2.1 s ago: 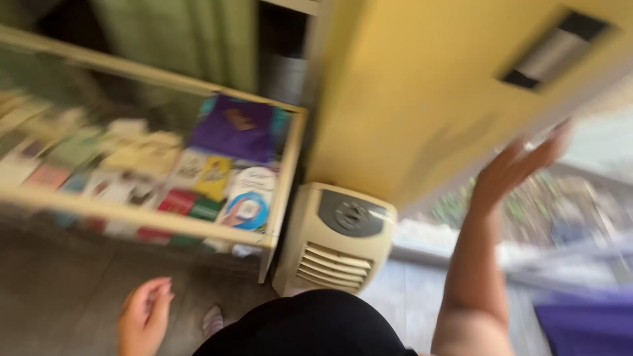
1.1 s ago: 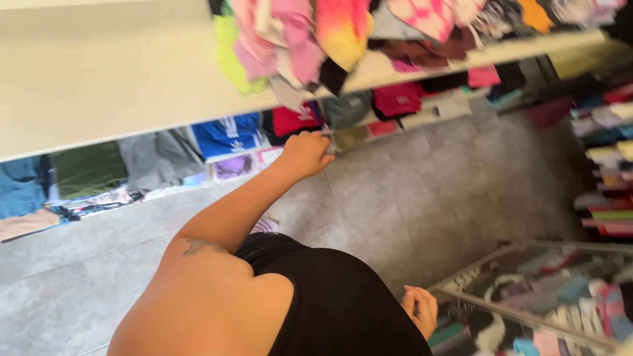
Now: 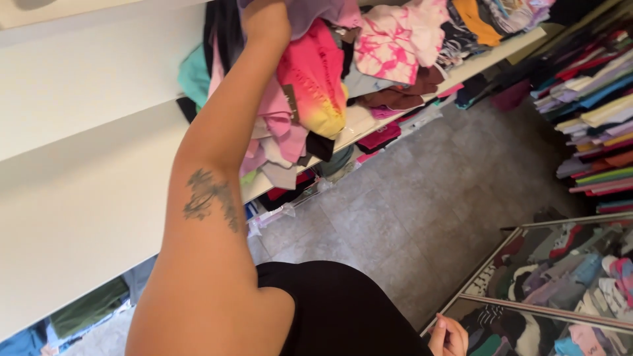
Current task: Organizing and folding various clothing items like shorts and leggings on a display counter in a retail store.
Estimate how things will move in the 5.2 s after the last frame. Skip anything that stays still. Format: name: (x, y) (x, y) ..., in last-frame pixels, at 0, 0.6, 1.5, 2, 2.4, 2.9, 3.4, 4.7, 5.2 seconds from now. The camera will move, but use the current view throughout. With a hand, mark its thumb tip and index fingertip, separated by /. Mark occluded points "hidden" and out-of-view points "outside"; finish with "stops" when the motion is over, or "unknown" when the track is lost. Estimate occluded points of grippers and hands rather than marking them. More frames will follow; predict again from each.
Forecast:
lavender and pink ombre shorts: (305, 12) (362, 79) hidden hidden hidden outside outside outside outside
left hand: (296, 20)/outside (377, 141)/(383, 141) unknown
right hand: (441, 320)/(436, 317) (437, 284)/(437, 275) unknown

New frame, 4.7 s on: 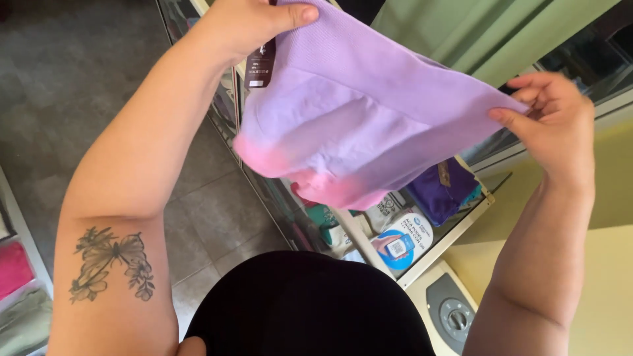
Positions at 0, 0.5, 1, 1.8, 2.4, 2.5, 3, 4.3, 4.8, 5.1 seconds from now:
lavender and pink ombre shorts: (356, 119) (367, 99) (401, 66) (359, 135) (349, 130) (345, 131) (336, 134) (324, 130) (331, 145) (338, 144)
left hand: (313, 19)/outside (318, 12)/(302, 2) (329, 65)/(333, 42) (329, 183)/(321, 163) (311, 132)/(305, 124) (336, 105)/(336, 107) (361, 74)/(346, 76) (314, 161)/(323, 148) (314, 194)/(325, 183) (314, 163)/(319, 163)
right hand: (495, 111)/(516, 82) (496, 97)/(495, 92) (485, 94)/(484, 88) (419, 166)/(431, 161) (394, 142)/(398, 132) (372, 151)/(372, 141) (342, 181)/(331, 168) (360, 185)/(369, 170) (376, 189)/(376, 178) (363, 192)/(370, 177)

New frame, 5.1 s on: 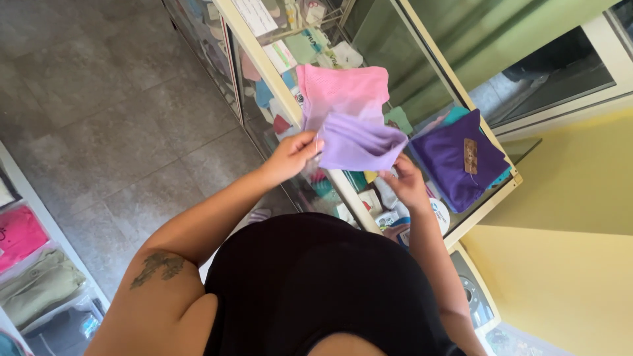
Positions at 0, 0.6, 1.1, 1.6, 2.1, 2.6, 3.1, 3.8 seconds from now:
lavender and pink ombre shorts: (351, 121) (346, 107) (347, 104) (343, 101) (341, 101) (344, 109) (344, 114) (341, 118)
left hand: (322, 145)/(328, 144) (309, 104)/(313, 92) (313, 116)/(317, 105) (329, 138)/(335, 116) (328, 145)/(344, 116) (318, 133)/(319, 111) (321, 110)/(309, 87) (329, 106)/(310, 88)
right hand: (377, 175)/(385, 160) (376, 109)/(380, 107) (339, 131)/(343, 118) (350, 120)/(358, 112) (350, 119)/(359, 113) (375, 115)/(386, 108) (365, 111)/(380, 112) (371, 119)/(386, 116)

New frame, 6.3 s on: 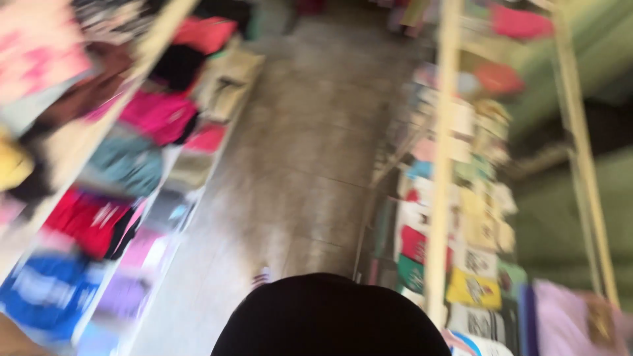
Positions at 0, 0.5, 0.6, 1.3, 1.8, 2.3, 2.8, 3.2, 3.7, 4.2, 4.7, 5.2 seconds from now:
hot pink and yellow ombre shorts: (10, 160) (10, 160) (10, 160) (10, 160) (10, 160) outside (16, 133) (124, 166) (234, 209) (257, 290) (245, 328) (320, 346)

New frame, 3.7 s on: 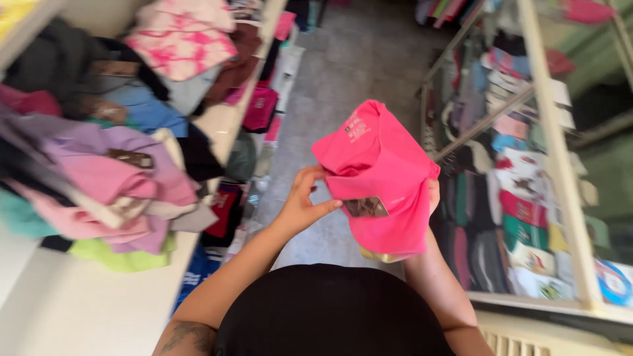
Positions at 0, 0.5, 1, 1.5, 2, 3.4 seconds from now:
hot pink and yellow ombre shorts: (381, 180) (423, 253) (452, 283) (526, 289) (551, 279) (589, 219)
left hand: (342, 205)/(330, 176) (475, 239)/(474, 226) (588, 325)/(580, 315) (461, 239)/(444, 231) (524, 236)/(511, 213) (626, 121)/(626, 121)
right hand: (407, 174)/(412, 158) (460, 274)/(461, 266) (504, 308)/(506, 302) outside outside outside

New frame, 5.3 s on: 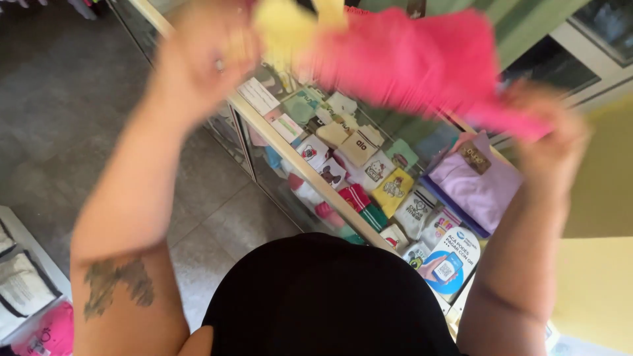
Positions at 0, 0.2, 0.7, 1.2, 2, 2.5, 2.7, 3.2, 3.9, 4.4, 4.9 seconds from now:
hot pink and yellow ombre shorts: (396, 61) (352, 134) (351, 141) (356, 130) (347, 164) (346, 159) (352, 158) (352, 156) (346, 157) (338, 145) (320, 143)
left hand: (262, 85)/(263, 77) (274, 155)/(277, 148) (295, 109)/(293, 94) (316, 80)/(319, 52) (311, 129)/(314, 118) (321, 99)/(318, 100) (323, 98)/(321, 99) (349, 139)/(351, 127) (362, 189)/(365, 169) (375, 163)/(369, 149) (293, 125)/(294, 109)
right hand: (507, 116)/(511, 105) (415, 200)/(416, 197) (422, 181)/(421, 178) (412, 169)/(426, 149) (399, 194)/(405, 178) (398, 191)/(408, 173) (401, 191)/(414, 174) (399, 191)/(417, 177) (410, 205)/(412, 202) (360, 192)/(366, 165) (360, 193)/(359, 182)

